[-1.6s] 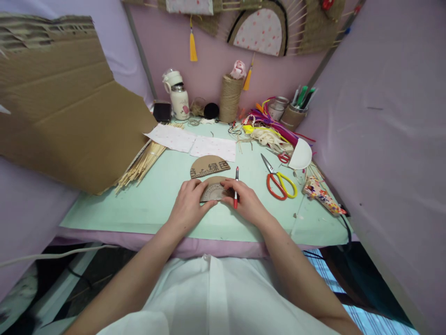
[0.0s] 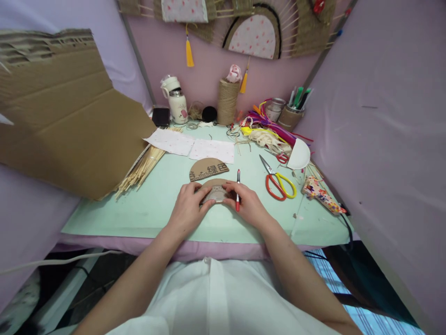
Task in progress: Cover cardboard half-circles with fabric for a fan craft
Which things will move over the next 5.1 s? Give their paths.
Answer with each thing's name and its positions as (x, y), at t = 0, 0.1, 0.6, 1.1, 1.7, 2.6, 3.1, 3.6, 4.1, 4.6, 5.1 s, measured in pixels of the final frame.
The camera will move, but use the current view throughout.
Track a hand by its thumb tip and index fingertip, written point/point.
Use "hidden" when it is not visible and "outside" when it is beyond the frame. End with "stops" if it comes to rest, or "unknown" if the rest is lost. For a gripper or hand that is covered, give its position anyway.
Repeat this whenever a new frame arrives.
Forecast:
plain cardboard half-circle: (215, 187) (216, 187) (215, 187) (216, 187) (216, 188) (217, 188) (218, 189) (225, 182) (223, 176) stops
clear plastic protractor: (215, 195) (216, 194) (215, 194) (216, 194) (216, 195) (218, 195) (218, 196) (224, 187) (223, 181) stops
red pen: (238, 190) (238, 190) (238, 191) (238, 190) (240, 190) (240, 191) (240, 191) (252, 183) (247, 173) stops
left hand: (213, 199)/(213, 187) (214, 199)/(213, 186) (213, 200)/(210, 183) (213, 201)/(207, 181) (214, 201)/(207, 182) (214, 200)/(213, 190) (213, 195)/(210, 182) (220, 187)/(217, 177) (219, 183)/(219, 174) stops
right hand: (225, 200)/(225, 194) (225, 200)/(225, 194) (225, 200)/(225, 194) (225, 200)/(225, 193) (227, 201)/(227, 194) (228, 201)/(228, 194) (228, 201)/(227, 193) (233, 192)/(238, 183) (234, 183)/(240, 174) stops

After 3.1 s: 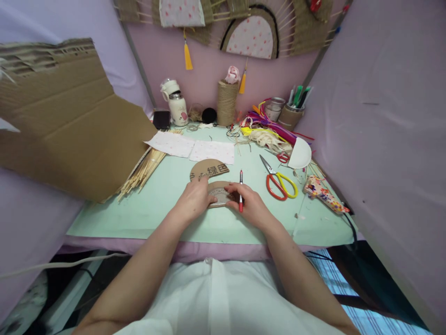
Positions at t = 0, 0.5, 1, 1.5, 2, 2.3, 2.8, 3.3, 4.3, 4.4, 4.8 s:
plain cardboard half-circle: (218, 190) (225, 182) (224, 177) (224, 175) (224, 176) (223, 175) stops
clear plastic protractor: (218, 196) (224, 188) (223, 182) stops
red pen: (240, 192) (252, 183) (247, 174) (248, 175) (247, 176) (246, 180) (248, 181) stops
left hand: (214, 196)/(210, 183) (220, 188)/(217, 177) (220, 184)/(219, 174) (217, 184)/(220, 175) (218, 185)/(220, 174) (219, 188)/(220, 175) (220, 190)/(220, 178) (219, 191)/(221, 179) (220, 186)/(221, 178) (220, 185)/(220, 177) (218, 183)/(218, 175)
right hand: (228, 202)/(228, 193) (233, 193)/(238, 184) (235, 184)/(240, 175) (234, 184)/(241, 176) (234, 184)/(240, 176) (233, 186)/(239, 175) (232, 188)/(238, 177) (231, 188)/(237, 177) (232, 187)/(238, 177) (235, 180)/(239, 176) (236, 179)/(240, 175)

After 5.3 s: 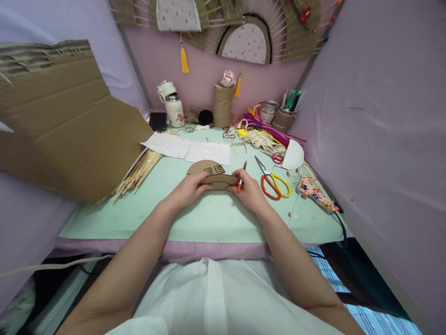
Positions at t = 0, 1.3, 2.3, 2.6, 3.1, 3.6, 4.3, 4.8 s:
plain cardboard half-circle: (220, 181) (217, 182) (217, 182) (217, 183) (216, 189) (215, 188) (219, 190) (219, 191)
clear plastic protractor: (220, 186) (218, 189) (218, 190) (218, 190) (216, 197) (215, 196) (219, 196) hidden
red pen: (242, 178) (242, 183) (240, 184) (240, 184) (241, 189) stops
left hand: (211, 185)/(211, 184) (211, 190)/(209, 189) (210, 189)/(209, 186) (210, 190)/(210, 186) (208, 195)/(201, 195) (206, 193)/(200, 194) (206, 194)/(203, 195) (205, 194)/(204, 195)
right hand: (230, 187)/(231, 179) (228, 190)/(233, 181) (227, 190)/(233, 182) (227, 191)/(233, 183) (228, 197)/(234, 190) stops

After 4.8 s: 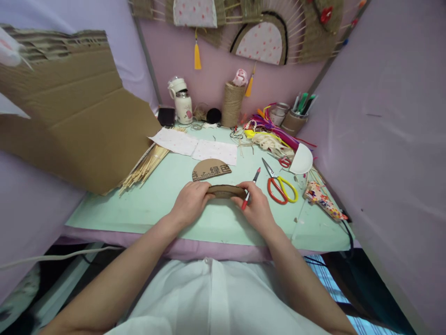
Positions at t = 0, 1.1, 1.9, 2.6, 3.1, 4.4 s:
red pen: (251, 189) (249, 186) (243, 189) (245, 188) (239, 199) (243, 205)
left hand: (211, 193)/(210, 193) (213, 196)/(205, 198) (211, 199)/(206, 194) (210, 198)/(208, 187) (211, 198)/(209, 193) (211, 208)/(216, 201)
right hand: (235, 196)/(237, 191) (233, 196)/(237, 188) (230, 199)/(235, 193) (231, 199)/(235, 191) (225, 209)/(229, 207) (232, 210)/(228, 205)

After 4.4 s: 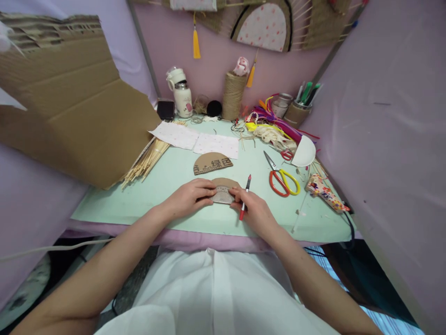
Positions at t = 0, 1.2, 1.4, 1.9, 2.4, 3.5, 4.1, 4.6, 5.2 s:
left hand: (213, 200)/(218, 194) (229, 215)/(227, 197) (235, 215)/(229, 197) (232, 213)/(230, 196) (231, 212)/(231, 196) (230, 213)/(231, 196) (230, 212)/(230, 196) (225, 210)/(228, 191) (208, 206)/(225, 187)
right hand: (235, 202)/(230, 198) (235, 202)/(228, 195) (235, 202)/(228, 195) (235, 201)/(235, 189) (235, 201)/(234, 189) (235, 201)/(234, 191) (235, 202)/(234, 194) (238, 204)/(236, 197) (239, 204)/(238, 201)

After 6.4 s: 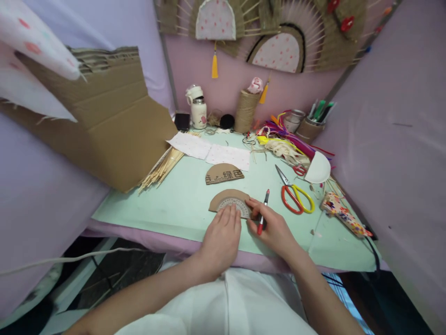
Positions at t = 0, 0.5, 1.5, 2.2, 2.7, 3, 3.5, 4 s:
red pen: (263, 212) (263, 212) (268, 208) (296, 209) (282, 187) (251, 170) (243, 177) (243, 179)
left hand: (235, 229)/(239, 211) (243, 230)/(240, 211) (241, 227)/(241, 209) (247, 229)/(244, 209) stops
right hand: (252, 220)/(250, 216) (252, 221)/(250, 218) (255, 216)/(258, 214) (299, 204)/(287, 199) (270, 187)/(270, 187) (245, 169)/(246, 172) (235, 176)/(237, 179) (234, 178)/(235, 180)

